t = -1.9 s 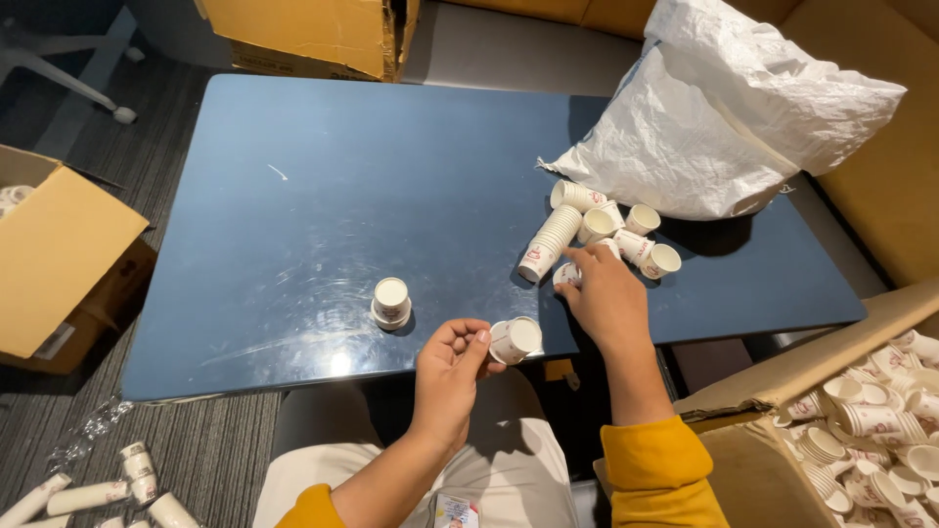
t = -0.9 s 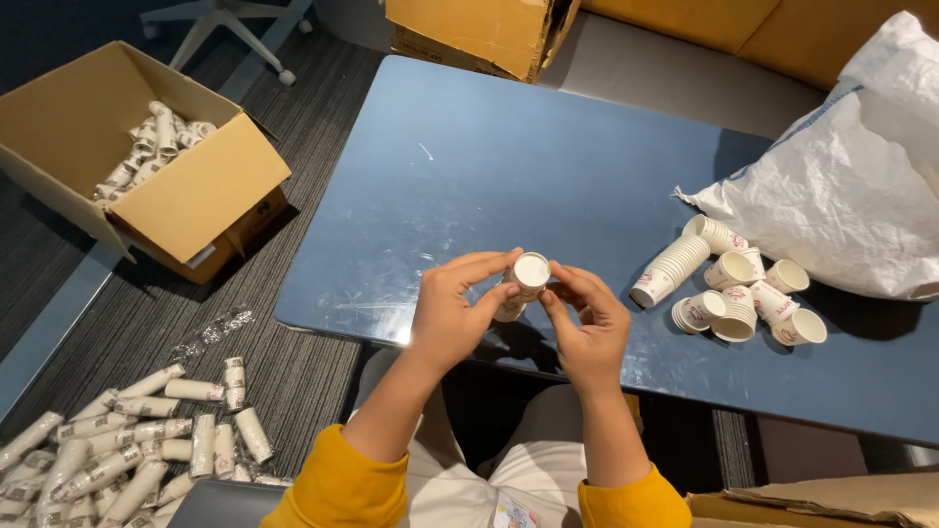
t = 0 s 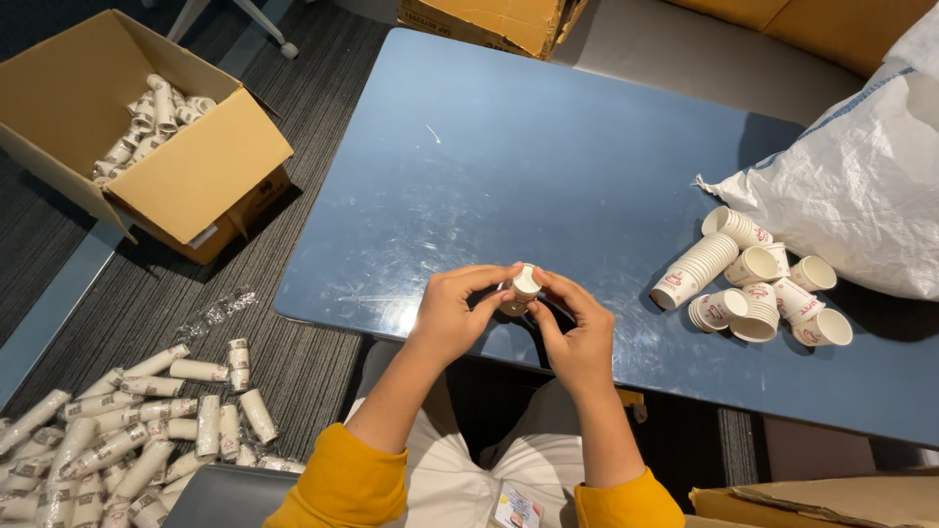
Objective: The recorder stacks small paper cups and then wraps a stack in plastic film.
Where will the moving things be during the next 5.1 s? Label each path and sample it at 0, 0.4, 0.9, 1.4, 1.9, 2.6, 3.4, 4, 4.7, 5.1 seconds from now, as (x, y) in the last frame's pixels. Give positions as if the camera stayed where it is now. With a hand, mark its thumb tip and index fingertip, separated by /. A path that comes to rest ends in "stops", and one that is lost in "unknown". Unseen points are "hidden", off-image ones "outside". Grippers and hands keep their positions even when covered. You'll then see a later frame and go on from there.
white paper cup: hidden hidden hidden (712, 310) (746, 328) (544, 265) (514, 288) (505, 285) stops
white paper cup: hidden hidden hidden hidden hidden hidden hidden hidden (686, 319) (756, 315)
short stack of white paper cups: (716, 309) (716, 309) (716, 309) (707, 316) (706, 324) (706, 324) (706, 324) (706, 324) (682, 324) (681, 322)
left hand: (511, 292)/(520, 264) (500, 298)/(509, 266) (547, 345)/(547, 335) (701, 349)/(695, 290) (708, 357)/(703, 308) (519, 276)/(528, 245) (495, 302)/(505, 269) (479, 304)/(472, 266) (679, 348)/(675, 300) (680, 354)/(669, 308)
right hand: (531, 300)/(536, 269) (524, 307)/(533, 272) (691, 309)/(734, 268) (712, 318)/(735, 289) (749, 337)/(772, 300) (558, 278)/(556, 254) (527, 301)/(523, 280) (637, 307)/(658, 292) (687, 329)/(705, 304) (754, 323)/(794, 301)

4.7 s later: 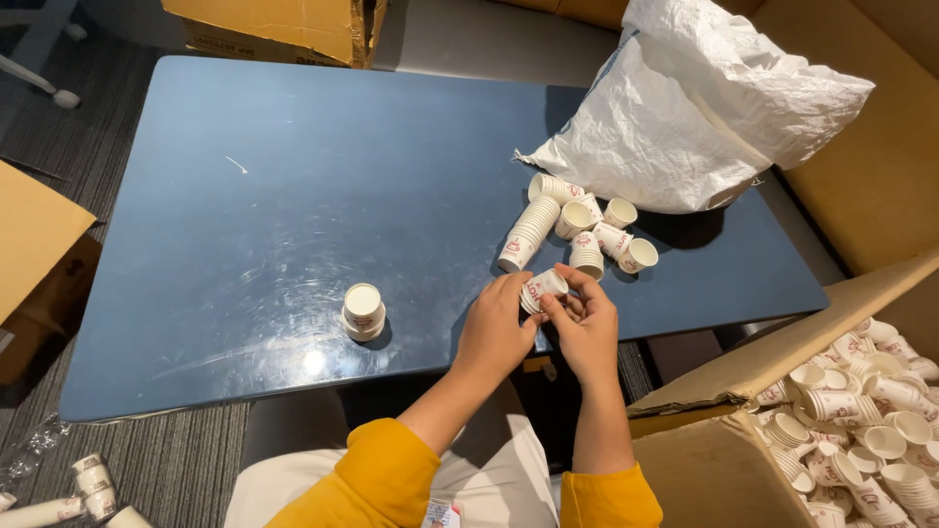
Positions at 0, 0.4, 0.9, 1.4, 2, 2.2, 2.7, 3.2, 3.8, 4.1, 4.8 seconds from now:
white paper cup: (547, 286) (597, 268) (560, 292) (421, 277) (368, 293) (368, 308) (365, 307) (360, 304) (360, 304) (360, 304) hidden
white paper cup: hidden hidden hidden hidden hidden hidden hidden (531, 281) (579, 274) (574, 284) (389, 288)
short stack of white paper cups: (538, 293) (535, 293) (533, 286) (533, 286) (533, 286) (533, 286) (533, 286) (527, 285) (524, 294) (522, 288) (521, 301)
left hand: (542, 316)/(529, 273) (544, 321)/(524, 282) (520, 306)/(519, 292) (395, 312)/(392, 287) (334, 319)/(340, 276) (338, 325)/(346, 289) (340, 333)/(349, 294) (486, 345)/(484, 298) (527, 316)/(510, 279) (527, 314)/(495, 266) (360, 316)/(370, 256)
right hand: (546, 296)/(556, 269) (591, 277)/(618, 248) (567, 302)/(577, 276) (433, 290)/(435, 246) (380, 306)/(367, 274) (378, 318)/(365, 290) (371, 342)/(367, 295) (523, 291)/(544, 263) (573, 284)/(598, 259) (574, 293)/(593, 265) (408, 302)/(412, 268)

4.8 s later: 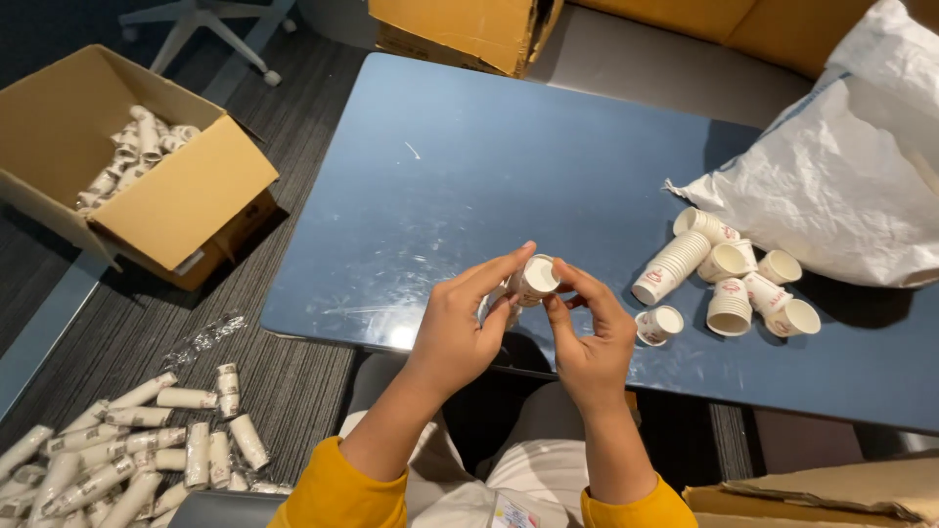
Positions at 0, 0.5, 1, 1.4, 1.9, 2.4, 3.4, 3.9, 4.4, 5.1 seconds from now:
white paper cup: (536, 279) (503, 277) (489, 299) (497, 288) (497, 288) hidden hidden hidden hidden hidden
short stack of white paper cups: (659, 324) (659, 324) (659, 324) (659, 324) (628, 312) (515, 282) (487, 292) (493, 282) stops
stack of white paper cups: (729, 307) (729, 307) (729, 307) (729, 307) (729, 307) (729, 307) (729, 307) (718, 285) (671, 299) (673, 297)
white paper cup: hidden hidden hidden hidden hidden hidden hidden hidden (672, 287) (640, 282)
left hand: (507, 298)/(529, 246) (479, 294)/(501, 247) (472, 318)/(488, 275) (561, 361)/(583, 336) (612, 341)/(616, 288) (474, 296)/(513, 242) (457, 309)/(485, 274) (494, 346)/(497, 345) (675, 316)/(659, 273) (643, 303)/(629, 270)
right hand: (546, 296)/(558, 264) (517, 292)/(523, 260) (502, 320)/(508, 285) (633, 330)/(673, 287) (615, 332)/(641, 290) (528, 296)/(540, 261) (499, 309)/(504, 272) (696, 287)/(736, 275) (664, 325)/(692, 298) (648, 314)/(689, 292)

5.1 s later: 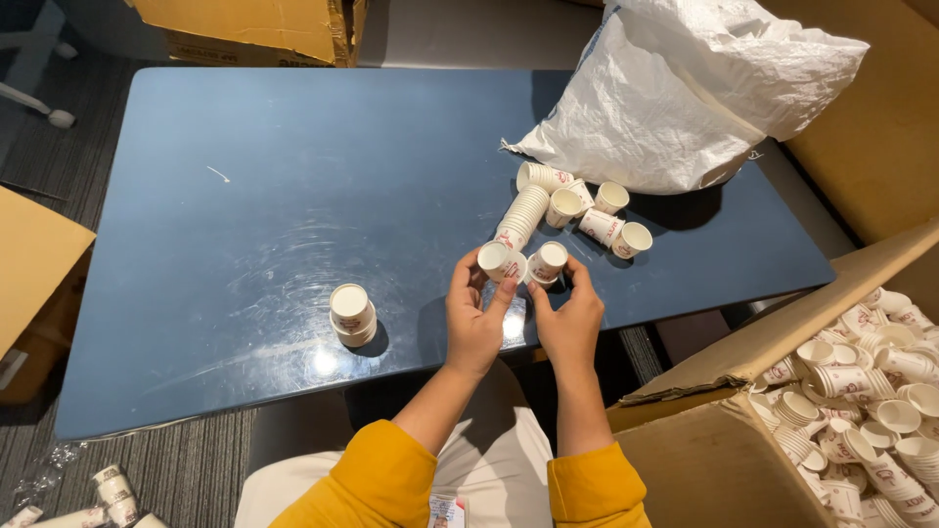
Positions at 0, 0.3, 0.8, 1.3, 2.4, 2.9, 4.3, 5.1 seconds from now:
stack of white paper cups: (546, 264) (546, 269) (546, 269) (546, 269) (546, 269) (546, 269) (514, 281) (512, 281)
white paper cup: (502, 263) (504, 301) (349, 300) (335, 312) (343, 319) (337, 300) stops
white paper cup: hidden hidden hidden hidden hidden hidden (578, 276) (370, 318)
left hand: (513, 281)/(495, 251) (500, 317)/(496, 276) (337, 314)/(331, 265) (321, 324)/(319, 279) (337, 346)/(330, 304) (348, 357)/(336, 357) (531, 302)/(496, 284) (351, 346)/(344, 303)
right hand: (529, 287)/(560, 255) (537, 307)/(546, 273) (378, 312)/(375, 277) (368, 319)/(367, 283) (369, 341)/(363, 295) (547, 265)/(574, 242) (589, 286)/(602, 262) (397, 331)/(397, 284)

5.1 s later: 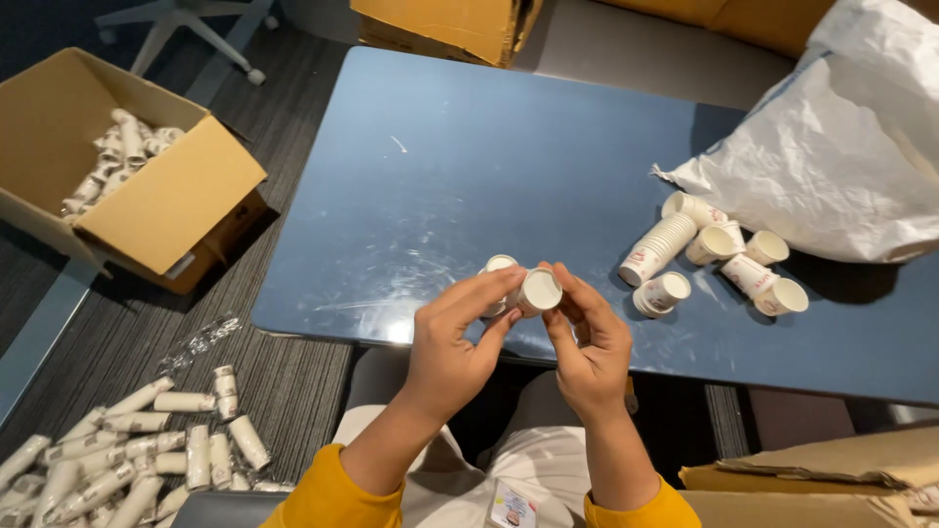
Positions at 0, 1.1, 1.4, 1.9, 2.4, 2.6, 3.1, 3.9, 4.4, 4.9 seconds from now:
stack of white paper cups: (662, 293) (662, 293) (662, 293) (662, 293) (644, 295) (641, 299) (632, 288) (651, 295) stops
white paper cup: (538, 290) (492, 273) (488, 284) (490, 272) (490, 272) (490, 272) (490, 272) (490, 272) hidden hidden
white paper cup: hidden hidden hidden hidden hidden (642, 298) (692, 300) (600, 293) (497, 261) (487, 279)
left hand: (512, 312)/(520, 271) (470, 285)/(485, 251) (468, 299)/(480, 262) (457, 302)/(449, 267) (632, 326)/(626, 273) (640, 318)/(630, 278) (633, 313)/(616, 281) (589, 318)/(588, 278) (475, 274)/(478, 244) (470, 292)/(475, 264)
right hand: (545, 311)/(556, 269) (508, 289)/(517, 255) (501, 303)/(508, 271) (543, 303)/(560, 262) (637, 298)/(655, 274) (637, 307)/(655, 281) (712, 306)/(719, 283) (617, 309)/(625, 279) (507, 273)/(511, 238) (500, 294)/(497, 262)

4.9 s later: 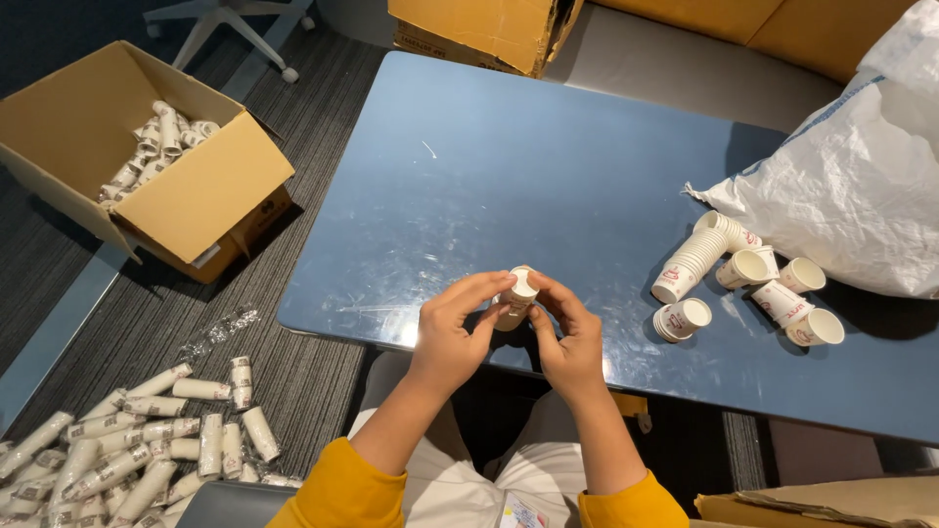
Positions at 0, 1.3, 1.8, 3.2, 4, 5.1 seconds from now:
stack of white paper cups: (681, 320) (662, 329) (658, 327) (653, 327) (664, 326) (664, 326)
white paper cup: hidden (676, 324) (684, 321) (727, 329) (624, 306) (519, 279)
left hand: (505, 303)/(512, 275) (662, 355)/(646, 312) (658, 354)/(650, 305) (652, 350)/(642, 313) (602, 328)/(601, 299) (502, 288)/(511, 256)
right hand: (532, 305)/(531, 273) (663, 335)/(682, 308) (682, 330)/(706, 304) (747, 340)/(749, 316) (631, 325)/(642, 281) (532, 295)/(536, 249)

